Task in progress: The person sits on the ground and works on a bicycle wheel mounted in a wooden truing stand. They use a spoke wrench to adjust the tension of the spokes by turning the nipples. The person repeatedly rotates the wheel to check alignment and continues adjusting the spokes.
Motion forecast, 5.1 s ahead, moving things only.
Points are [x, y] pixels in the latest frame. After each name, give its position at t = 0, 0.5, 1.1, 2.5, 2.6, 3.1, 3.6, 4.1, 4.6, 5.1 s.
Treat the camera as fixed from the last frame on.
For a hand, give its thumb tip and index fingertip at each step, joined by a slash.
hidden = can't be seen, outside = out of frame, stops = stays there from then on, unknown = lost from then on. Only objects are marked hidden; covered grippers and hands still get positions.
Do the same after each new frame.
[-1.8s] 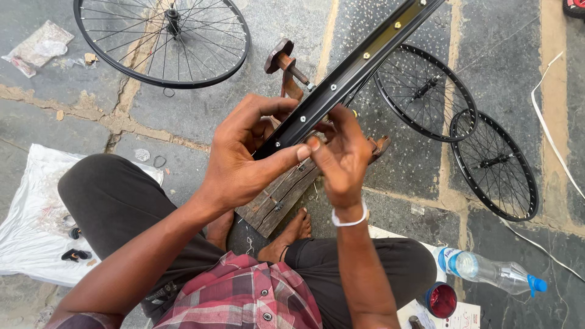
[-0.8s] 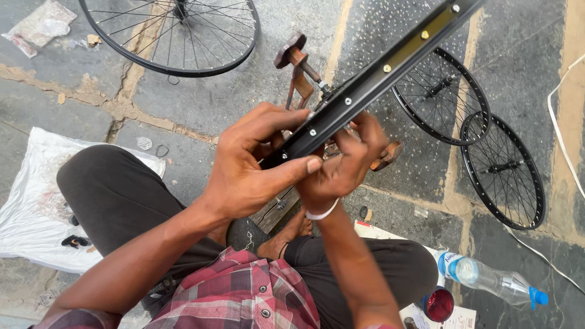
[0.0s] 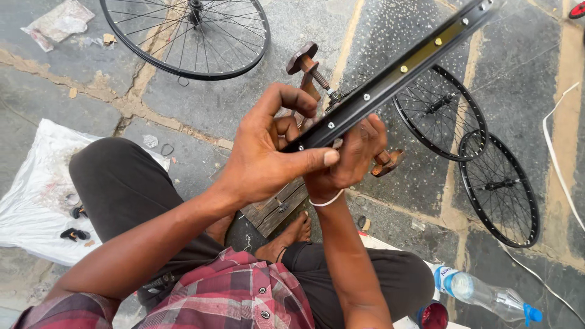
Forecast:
black bicycle wheel: [384, 84] [373, 83] [374, 92] [353, 99] [353, 98] [361, 100] [366, 99] [318, 123] [326, 124] [327, 123]
small metal spoke wrench: [337, 143] [341, 143] [345, 142] hidden hidden hidden [327, 172] [350, 170] [307, 193] [286, 201]
left hand: [332, 162]/[312, 112] [322, 160]/[313, 111] [323, 164]/[317, 116] [311, 165]/[306, 122] [310, 165]/[306, 126] [318, 169]/[315, 128] [327, 161]/[330, 112] [232, 147]/[239, 143] [259, 156]/[240, 159] [260, 154]/[239, 159]
right hand: [320, 128]/[346, 115] [335, 147]/[333, 115] [318, 128]/[331, 111] [310, 147]/[315, 106] [306, 148]/[314, 110] [316, 139]/[330, 120] [316, 147]/[333, 132] [350, 173]/[351, 173] [307, 196]/[307, 198] [283, 207]/[284, 208]

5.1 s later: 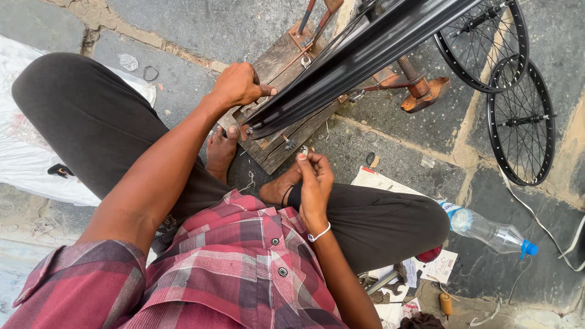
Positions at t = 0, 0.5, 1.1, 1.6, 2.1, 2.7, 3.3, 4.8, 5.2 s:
black bicycle wheel: [358, 55] [326, 58] [319, 58] [310, 74] [309, 66] [392, 29] outside [428, 26] [453, 15]
small metal spoke wrench: [304, 151] [296, 171] [310, 121] [272, 141] [278, 139] hidden hidden hidden hidden
left hand: [275, 92]/[249, 96] [274, 78]/[258, 81] [264, 87]/[255, 87] [261, 88]/[244, 89] [261, 94]/[252, 87] [310, 133]/[298, 74] [371, 108]/[363, 38] [356, 80]/[350, 64] [375, 75]/[383, 59]
right hand: [302, 157]/[302, 158] [295, 177]/[295, 176] [301, 111]/[308, 126] [262, 134]/[278, 137] [267, 136]/[280, 137] [328, 93]/[346, 64] [363, 56]/[394, 44] [345, 94]/[374, 76] [355, 96]/[380, 76]

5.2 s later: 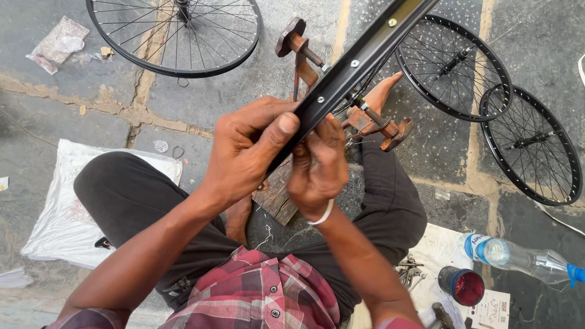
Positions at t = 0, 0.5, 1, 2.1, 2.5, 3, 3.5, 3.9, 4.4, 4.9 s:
black bicycle wheel: [347, 75] [363, 63] [362, 64] [279, 132] [284, 130] [291, 125] [288, 129] [287, 130] [302, 116] [338, 82]
small metal spoke wrench: hidden hidden hidden hidden hidden hidden hidden hidden [284, 170] [316, 133]
left hand: [290, 130]/[301, 116] [288, 138]/[278, 124] [313, 116]/[304, 98] [248, 195]/[246, 195] [262, 186]/[255, 176] [253, 170]/[241, 161] unknown
right hand: [294, 147]/[308, 128] [296, 109]/[298, 88] [343, 108]/[349, 95] [283, 159]/[294, 179] [283, 159]/[294, 178] [283, 159]/[294, 177] [292, 164]/[294, 175] [282, 163]/[294, 181] [284, 181]/[291, 171] [304, 144]/[292, 97]

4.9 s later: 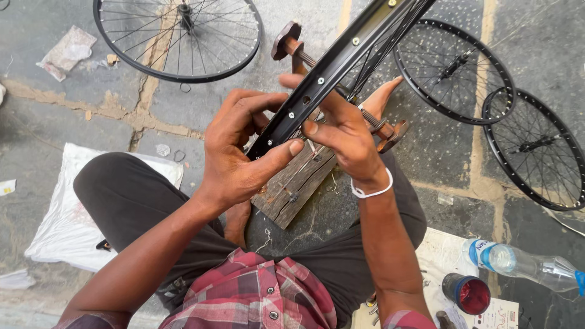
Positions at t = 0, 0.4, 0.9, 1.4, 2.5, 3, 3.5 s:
black bicycle wheel: [340, 66] [349, 62] [344, 62] [353, 56] [303, 115] [299, 109] [285, 135]
small metal spoke wrench: [317, 119] hidden hidden hidden [338, 67] [339, 160] hidden
left hand: [295, 144]/[281, 97] [297, 140]/[290, 89] [308, 132]/[303, 65] [303, 134]/[291, 95] [325, 84]/[316, 48] [246, 109]/[275, 110] [219, 168]/[223, 170]
right hand: [304, 129]/[293, 81] [292, 110]/[315, 91] [304, 120]/[324, 96] [299, 117]/[296, 71] [337, 78]/[340, 76] [334, 166]/[332, 169] [293, 172]/[303, 192]

